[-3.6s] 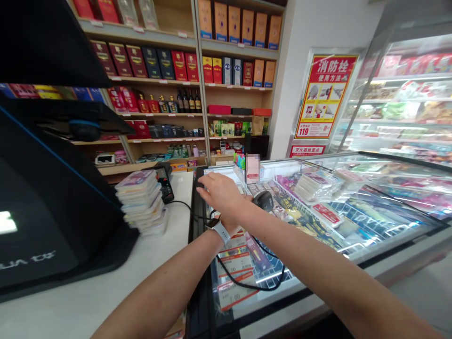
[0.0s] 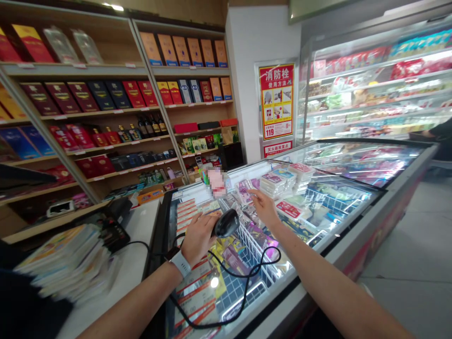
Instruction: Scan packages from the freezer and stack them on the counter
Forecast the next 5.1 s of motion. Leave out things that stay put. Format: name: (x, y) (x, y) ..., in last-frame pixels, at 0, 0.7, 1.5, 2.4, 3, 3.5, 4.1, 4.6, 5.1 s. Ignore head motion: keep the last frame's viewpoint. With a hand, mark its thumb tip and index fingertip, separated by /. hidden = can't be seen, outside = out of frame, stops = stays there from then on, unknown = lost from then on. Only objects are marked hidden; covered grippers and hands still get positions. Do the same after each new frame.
black corded barcode scanner: (225, 223) (224, 226) (224, 226) (218, 216) (211, 209) stops
purple and white flat package: (244, 191) (248, 188) (250, 201) (246, 201) (245, 190) stops
left hand: (214, 233)/(222, 220) (210, 234)/(219, 222) (211, 233)/(219, 223) (209, 226)/(212, 215) (207, 220)/(206, 211) (208, 220)/(206, 215) (206, 220)/(205, 212) (208, 219)/(206, 215) (210, 220)/(207, 215)
right hand: (253, 197)/(248, 192) (249, 202)/(248, 188) (254, 194)/(259, 203) (251, 206)/(250, 205) (251, 196)/(252, 194) (252, 194)/(253, 190) stops

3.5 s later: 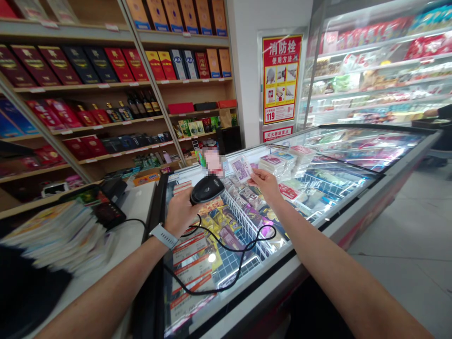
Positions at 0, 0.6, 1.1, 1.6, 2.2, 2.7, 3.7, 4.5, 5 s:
purple and white flat package: (242, 169) (241, 169) (241, 169) (240, 169) (240, 169) (241, 170) (288, 188) (287, 190) (283, 190)
right hand: (250, 174)/(251, 171) (250, 174)/(249, 171) (249, 175)/(249, 171) (249, 175)/(249, 171) (250, 175)/(248, 171) (250, 175)/(249, 172) (292, 196)/(287, 194) (291, 197)/(292, 192) (279, 190)/(282, 181)

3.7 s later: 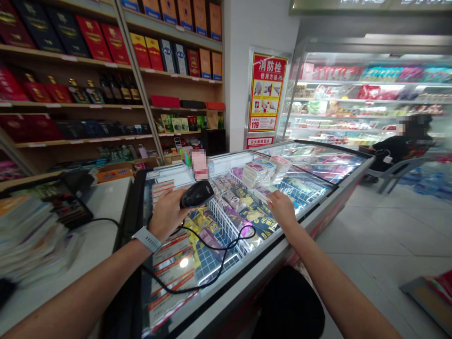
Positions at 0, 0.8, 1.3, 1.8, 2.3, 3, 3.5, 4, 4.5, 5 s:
black corded barcode scanner: (197, 194) (198, 193) (200, 195) (202, 199) (202, 199) (203, 198) (203, 199) (209, 197) (202, 204) (202, 202)
yellow and white flat package: (10, 208) (10, 208) (10, 208) (10, 208) (10, 208) outside (31, 209) (138, 180) (189, 173) (216, 176)
right hand: (270, 200)/(266, 199) (269, 201)/(270, 197) (260, 195)/(262, 187) (202, 182)/(204, 174) (66, 218)/(67, 198) outside (48, 216)/(37, 207) (142, 189)/(137, 180) (197, 179)/(193, 172) (223, 182)/(220, 177)

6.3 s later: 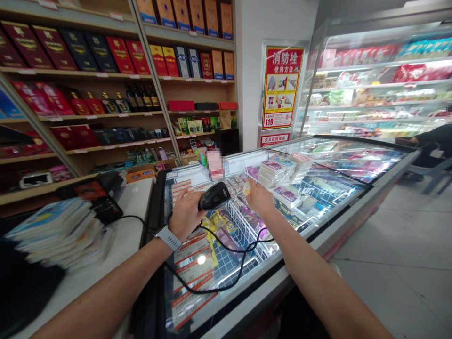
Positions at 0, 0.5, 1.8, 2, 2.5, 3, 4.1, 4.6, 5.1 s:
yellow and white flat package: (248, 189) (249, 192) (249, 180) (248, 176) (247, 170) stops
right hand: (250, 193)/(249, 179) (251, 192)/(257, 190) (258, 185)/(257, 183) (257, 181)/(256, 179) (256, 177)/(257, 176) stops

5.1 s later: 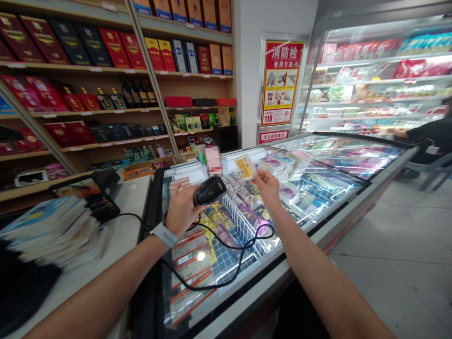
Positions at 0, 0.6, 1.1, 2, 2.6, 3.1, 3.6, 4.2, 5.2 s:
black corded barcode scanner: (210, 189) (210, 191) (211, 192) (210, 191) (210, 190) (211, 191) (211, 192) (213, 193) (218, 192)
yellow and white flat package: (245, 167) (250, 170) (283, 183) (288, 188) (286, 189) stops
right hand: (253, 174)/(255, 173) (258, 175)/(259, 174) (292, 193)/(290, 188) (288, 196)/(290, 190) (289, 199)/(291, 191) (287, 198)/(291, 188) (283, 195)/(288, 186) (258, 190)/(261, 180) (121, 204)/(125, 187)

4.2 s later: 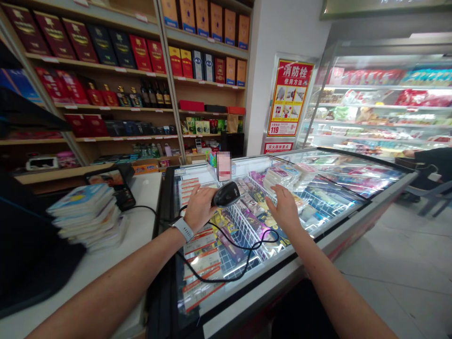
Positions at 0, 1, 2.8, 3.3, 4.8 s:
black corded barcode scanner: (226, 195) (230, 195) (236, 194) (228, 199) (227, 198)
light blue and white flat package: (80, 198) (80, 198) (196, 175) (250, 168) (252, 193)
right hand: (268, 197)/(270, 188) (153, 195)/(156, 181) (193, 182)/(189, 175) (248, 174)/(248, 170) (257, 195)/(255, 187)

